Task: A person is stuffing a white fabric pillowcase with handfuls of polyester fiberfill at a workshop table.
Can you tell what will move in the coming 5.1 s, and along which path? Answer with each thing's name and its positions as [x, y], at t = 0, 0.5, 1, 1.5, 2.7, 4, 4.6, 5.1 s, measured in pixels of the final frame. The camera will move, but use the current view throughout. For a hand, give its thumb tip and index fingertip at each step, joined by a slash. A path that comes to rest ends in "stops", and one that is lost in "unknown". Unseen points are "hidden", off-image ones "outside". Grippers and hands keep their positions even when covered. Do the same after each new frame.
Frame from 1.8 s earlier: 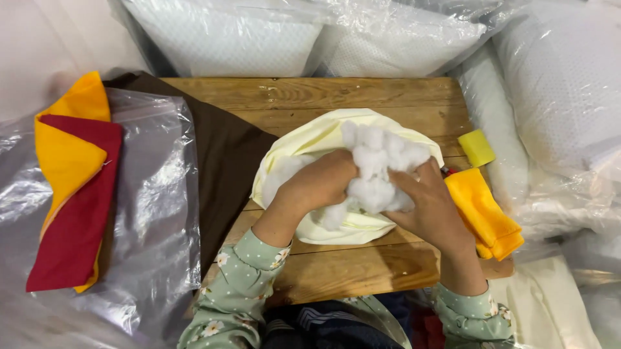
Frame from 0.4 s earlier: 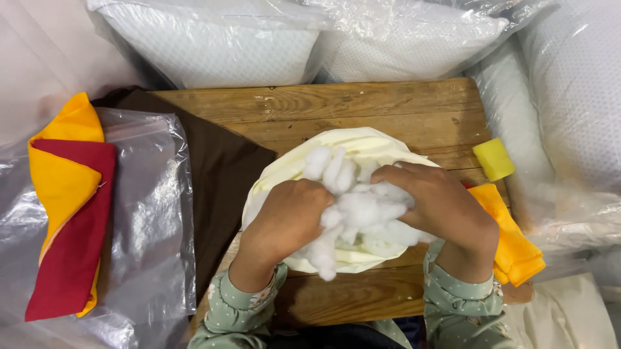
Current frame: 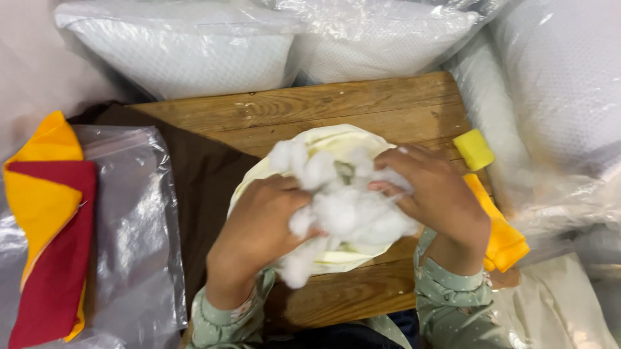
cream-white fabric pillowcase: [325, 197] [325, 197] [325, 197] [325, 197] [325, 197] [333, 184] [328, 187] [320, 184]
handful of white fiberfill: [340, 206] [307, 218] [340, 216] [333, 214] [290, 217] [337, 190] [325, 188] [330, 198]
left hand: [322, 234]/[308, 212] [292, 218]/[306, 137] [342, 249]/[337, 134] [320, 199]/[319, 189] [266, 181]/[259, 135] [246, 189]/[264, 168] [247, 197]/[264, 175] [350, 225]/[323, 154]
right hand: [375, 183]/[372, 170] [333, 209]/[295, 171] [339, 189]/[320, 167] [333, 221]/[322, 193] [326, 218]/[309, 194] [279, 238]/[271, 219] [318, 231]/[299, 197] [350, 191]/[334, 173]

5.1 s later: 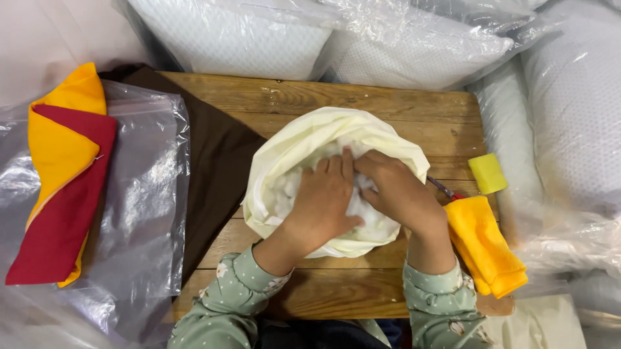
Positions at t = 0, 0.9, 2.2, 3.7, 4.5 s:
handful of white fiberfill: [344, 196] [344, 193] [353, 175] [343, 182] [364, 189]
left hand: [360, 225]/[346, 152] [333, 197]/[331, 168] [312, 185]/[318, 149] [305, 188]/[315, 171] [337, 231]/[351, 174]
right hand: [366, 192]/[352, 172] [349, 210]/[336, 168] [401, 170]/[399, 144] [384, 201]/[372, 172] [408, 238]/[409, 214]

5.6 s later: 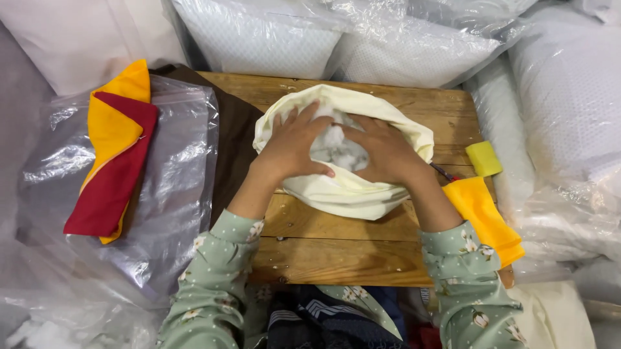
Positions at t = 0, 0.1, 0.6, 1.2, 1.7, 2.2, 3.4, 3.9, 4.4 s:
cream-white fabric pillowcase: [343, 153] [346, 151] [352, 180] stops
handful of white fiberfill: [337, 145] [339, 141] [349, 166] hidden hidden hidden hidden hidden hidden
large handful of white fiberfill: hidden hidden hidden hidden [112, 343] outside [393, 116] [302, 112] [321, 120]
left hand: [330, 179]/[332, 124] [331, 169]/[332, 126] [337, 164]/[342, 123] outside outside/[73, 326] outside/[7, 342] [369, 187]/[325, 47] [332, 161]/[331, 138] [343, 173]/[334, 160]
right hand: [353, 178]/[339, 133] [360, 168]/[344, 125] [339, 151]/[336, 129] outside outside/[93, 329] outside [405, 152]/[414, 135] [323, 160]/[316, 130] [353, 171]/[332, 132]

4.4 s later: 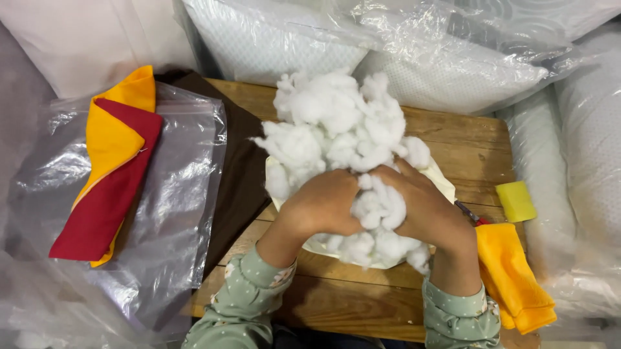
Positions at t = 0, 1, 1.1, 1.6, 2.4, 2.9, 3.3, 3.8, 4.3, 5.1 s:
cream-white fabric pillowcase: [361, 199] [361, 199] [361, 199] [361, 199] [381, 201] [359, 182] [369, 188] [361, 181] [346, 185] [375, 198]
large handful of white fiberfill: [344, 160] [369, 173] [372, 178] [361, 184] [358, 189] [375, 185] [384, 194] [369, 188] [383, 195] [392, 212]
left hand: [366, 226]/[355, 205] [342, 180]/[345, 166] [346, 182]/[341, 171] [322, 187]/[335, 179] [324, 157]/[338, 119] [357, 169]/[364, 160] [359, 199]/[350, 181] [324, 171]/[350, 150] [392, 195]/[406, 172] [427, 228]/[456, 198]
right hand: [376, 222]/[356, 176] [390, 209]/[398, 171] [407, 202]/[418, 153] [370, 207]/[365, 167] [364, 218]/[362, 206] [363, 190]/[355, 167] [408, 207]/[470, 156] [367, 204]/[368, 167] [475, 189]/[472, 169] [498, 185]/[495, 188]

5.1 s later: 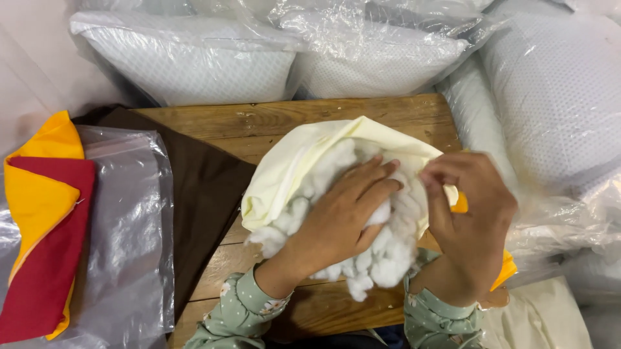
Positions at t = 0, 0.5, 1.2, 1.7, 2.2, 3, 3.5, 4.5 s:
cream-white fabric pillowcase: [340, 192] [337, 187] [332, 180] [333, 180] [335, 181] [299, 185] [297, 183] [326, 167]
large handful of white fiberfill: [344, 211] [341, 195] [336, 177] [342, 175] [347, 177] [335, 164] [333, 174] [339, 159]
left hand: [380, 220]/[399, 187] [329, 183]/[328, 178] [233, 179]/[237, 147] [281, 217]/[270, 151] [289, 182]/[283, 128] [253, 198]/[252, 138] [266, 192]/[279, 171] [300, 212]/[305, 168]
right hand: [430, 168]/[428, 172] [354, 190]/[356, 194] [401, 152]/[401, 145] [313, 226]/[307, 162] [314, 188]/[313, 163] [293, 215]/[286, 207] [276, 272]/[276, 268] [356, 213]/[349, 195]

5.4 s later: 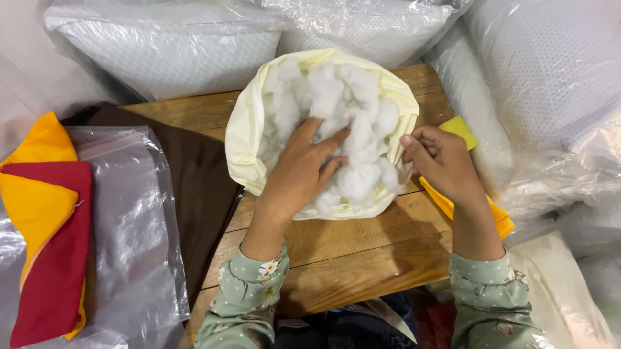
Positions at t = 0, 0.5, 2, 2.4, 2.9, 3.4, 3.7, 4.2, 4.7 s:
cream-white fabric pillowcase: [322, 134] [321, 141] [345, 210] [343, 261] [348, 233] [345, 221] [339, 200] [318, 243] [327, 211]
large handful of white fiberfill: [332, 134] [322, 134] [348, 205] [356, 270] [351, 238] [344, 225] [339, 208] [351, 245] [335, 209]
left hand: [347, 158]/[351, 132] [318, 180]/[344, 141] [306, 244]/[291, 231] [357, 296]/[384, 211] [299, 266]/[313, 236] [312, 268]/[322, 191] [300, 256]/[305, 167] [332, 273]/[343, 236] [284, 234]/[296, 164]
right hand: [407, 139]/[404, 149] [420, 128]/[420, 147] [384, 231]/[405, 215] [375, 279]/[381, 240] [397, 268]/[388, 232] [376, 259]/[358, 207] [410, 270]/[366, 183] [403, 246]/[382, 208] [406, 255]/[375, 206]

